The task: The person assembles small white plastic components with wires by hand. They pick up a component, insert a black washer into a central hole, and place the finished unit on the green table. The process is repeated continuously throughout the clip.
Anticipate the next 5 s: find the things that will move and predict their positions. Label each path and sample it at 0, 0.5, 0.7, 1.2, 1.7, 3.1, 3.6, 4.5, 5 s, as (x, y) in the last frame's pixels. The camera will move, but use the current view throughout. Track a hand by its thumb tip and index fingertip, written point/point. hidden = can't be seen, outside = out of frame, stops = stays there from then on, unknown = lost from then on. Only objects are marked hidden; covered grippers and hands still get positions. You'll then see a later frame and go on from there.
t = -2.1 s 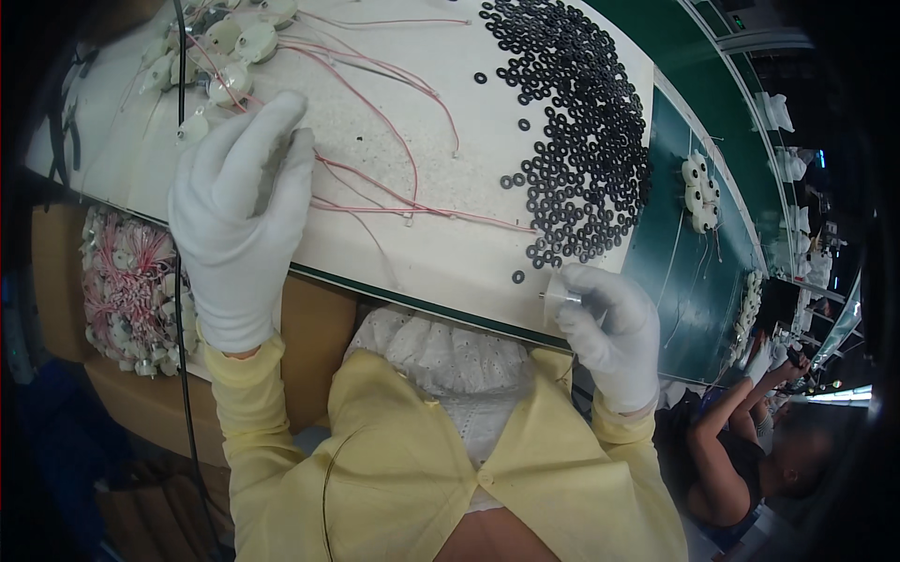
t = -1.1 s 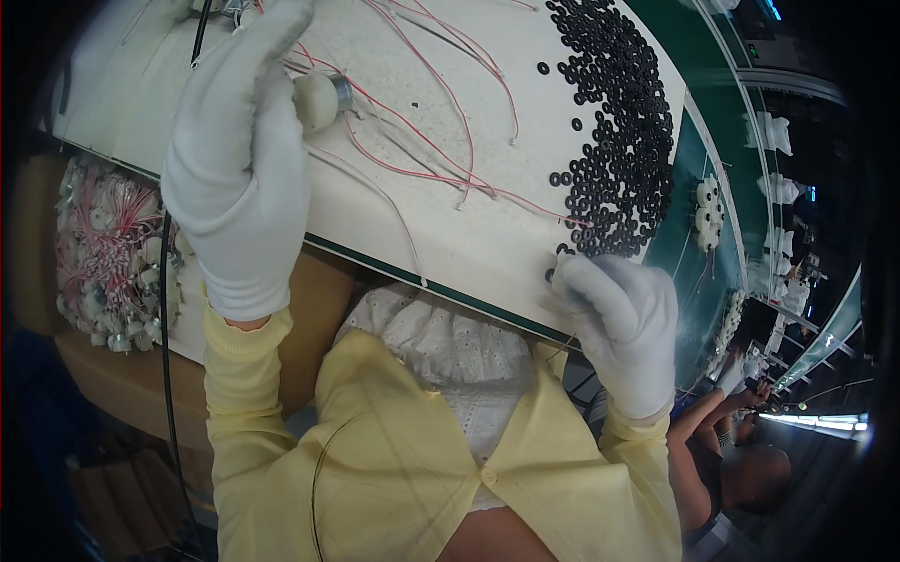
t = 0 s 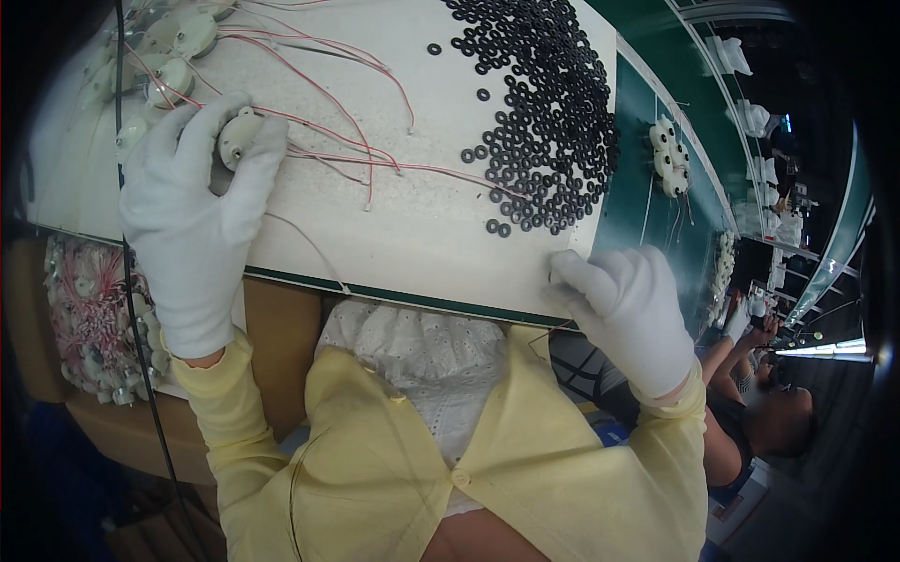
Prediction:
white plastic motor with wires: (558, 277) (596, 277) (591, 277) (668, 238) (677, 208) stops
white plastic motor with wires: (242, 139) (219, 146) (216, 142) (217, 163) (163, 235) (682, 328) (666, 336) (667, 335) (651, 328)
bunch of white wired motors: (155, 59) (155, 59) (155, 59) (155, 59) (155, 59) (155, 59) (182, 40) (203, 47) (221, 45)
left hand: (267, 136)/(235, 102) (246, 144)/(222, 106) (242, 138)/(221, 104) (252, 148)/(226, 114) (182, 198)/(142, 158) (127, 114)/(83, 102) (159, 18)/outside outside outside
right hand: (569, 285)/(565, 260) (627, 275)/(633, 251) (585, 295)/(616, 250) (653, 238)/(669, 210) (698, 241)/(727, 218) (663, 370)/(716, 276) (616, 395)/(707, 291) (613, 398)/(714, 290) (600, 391)/(688, 282)

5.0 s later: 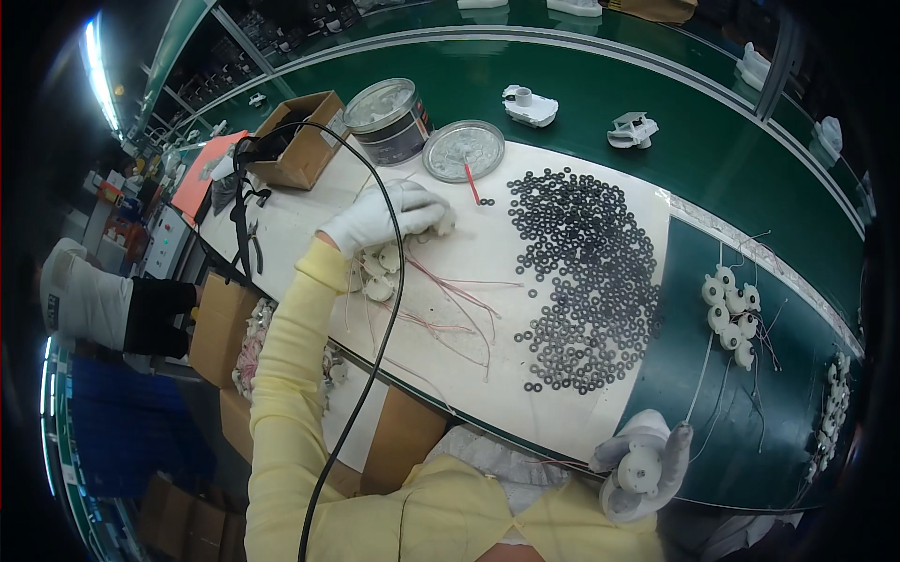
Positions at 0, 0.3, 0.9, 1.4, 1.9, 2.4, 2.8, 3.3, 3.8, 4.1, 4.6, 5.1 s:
white plastic motor with wires: (640, 468) (637, 469) (597, 456) (670, 438) (662, 431) (659, 384) (644, 377) (644, 412) (692, 406) (683, 407) (777, 332) (763, 325)
white plastic motor with wires: hidden hidden hidden hidden hidden (452, 353) (453, 368) (452, 377) (451, 386) (448, 384) stops
left hand: (438, 218)/(443, 213) (414, 243)/(420, 222) (379, 246)/(362, 206) (367, 220)/(363, 181) (455, 274)/(453, 260) (445, 343)/(462, 318) (444, 364)/(450, 340) (460, 392)/(466, 364) (457, 389)/(466, 358) (456, 387)/(466, 357) (453, 384)/(462, 357) (449, 383)/(458, 357)
right hand: (585, 519)/(681, 425) (581, 517)/(677, 423) (577, 475)/(611, 406) (659, 437)/(673, 402) (654, 442)/(660, 412) (655, 396)/(653, 364) (645, 387)/(642, 359) (639, 417)/(644, 398) (703, 394)/(708, 384) (658, 411)/(691, 380) (766, 349)/(776, 313) (771, 334)/(770, 303)

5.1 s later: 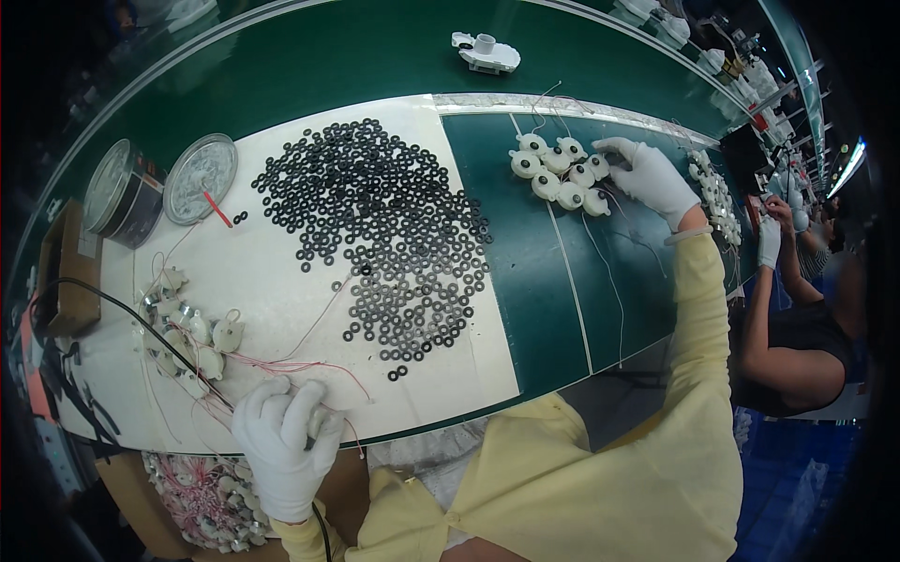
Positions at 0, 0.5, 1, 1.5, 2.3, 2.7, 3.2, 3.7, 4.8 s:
white plastic motor with wires: (321, 423) (304, 443) (328, 449) (395, 460) (513, 296) (505, 291) (498, 303) (510, 309) (627, 176)
white plastic motor with wires: (226, 333) (226, 333) (226, 333) (226, 333) (229, 322) (262, 358) (266, 363) (276, 365) (279, 377)
left hand: (327, 417)/(313, 391) (318, 448)/(293, 417) (395, 458)/(349, 397) (324, 436)/(301, 392) (240, 326)/(232, 307) (259, 344)/(246, 323) (282, 359)/(271, 333) (288, 367)/(277, 334) (279, 368)/(266, 339)
right hand: (611, 169)/(594, 144) (625, 164)/(630, 109) (387, 461)/(339, 476) (434, 515)/(300, 406) (523, 309)/(501, 278) (508, 299)/(492, 268) (520, 305)/(488, 290) (515, 309)/(509, 294) (626, 186)/(618, 158)

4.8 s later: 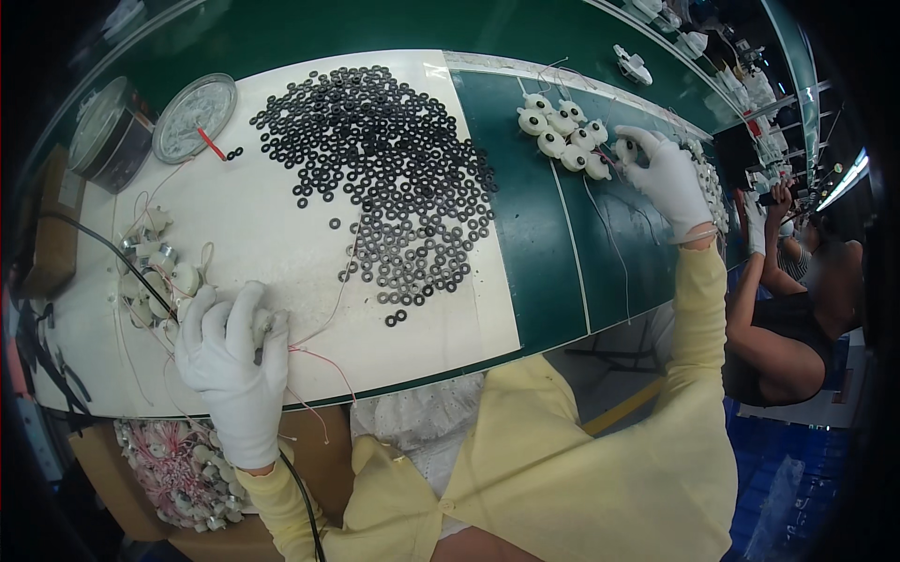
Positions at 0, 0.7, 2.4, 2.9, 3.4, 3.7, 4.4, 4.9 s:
white plastic motor with wires: (626, 149) (604, 155) stops
white plastic motor with wires: (263, 327) (186, 349) (499, 257) (494, 271) (551, 242) (541, 242) (611, 107) (602, 95)
white plastic motor with wires: hidden hidden (233, 301) (265, 317) (258, 319) stops
left hand: (262, 319)/(251, 284) (202, 357)/(144, 319) (236, 303)/(216, 280) (261, 312)/(242, 280) (258, 315)/(239, 280) (256, 313)/(237, 278) (253, 321)/(234, 285) (258, 319)/(237, 287)
right hand: (623, 159)/(618, 132) (625, 144)/(618, 116) (494, 259)/(488, 229) (480, 287)/(483, 255) (562, 225)/(558, 209) (520, 260)/(536, 224) (614, 110)/(597, 97) (604, 96)/(586, 86)

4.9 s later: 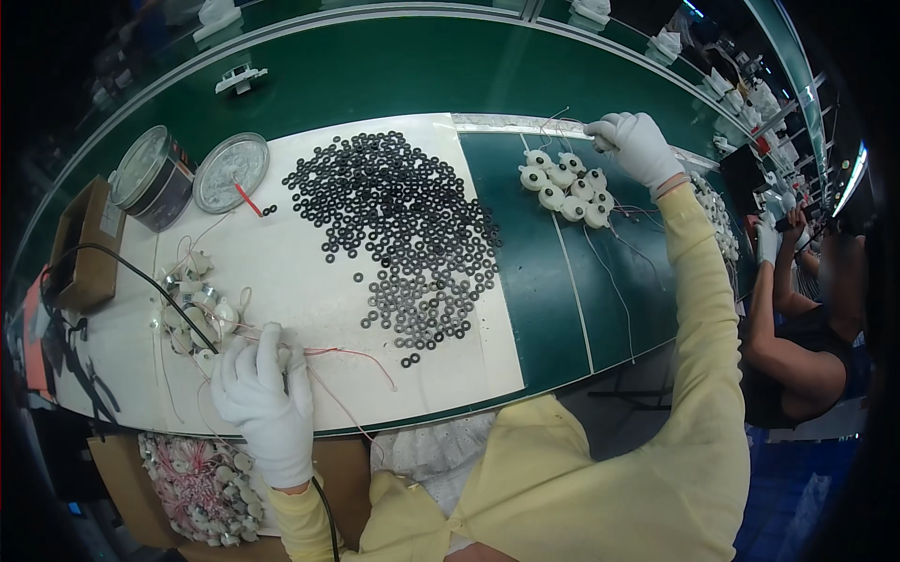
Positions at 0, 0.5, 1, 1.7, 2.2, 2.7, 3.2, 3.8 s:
white plastic motor with wires: (603, 140) (587, 157) (580, 167) stops
white plastic motor with wires: (284, 357) (283, 360) (264, 408) (526, 376) (549, 303) (526, 276) (505, 283) (523, 302)
white plastic motor with wires: hidden hidden hidden hidden hidden (266, 336) (296, 366) (289, 373)
left hand: (288, 356)/(272, 326) (288, 357)/(270, 326) (255, 394)/(238, 367) (243, 310)/(233, 294) (243, 318)/(236, 295) (265, 337)/(255, 313) (287, 361)/(281, 336) (307, 356)/(267, 293)
right hand: (605, 142)/(587, 134) (597, 155)/(577, 143) (597, 106)/(573, 81) (424, 302)/(468, 396) (532, 308)/(534, 284) (528, 282)/(518, 260) (517, 282)/(497, 267) (540, 309)/(530, 296)

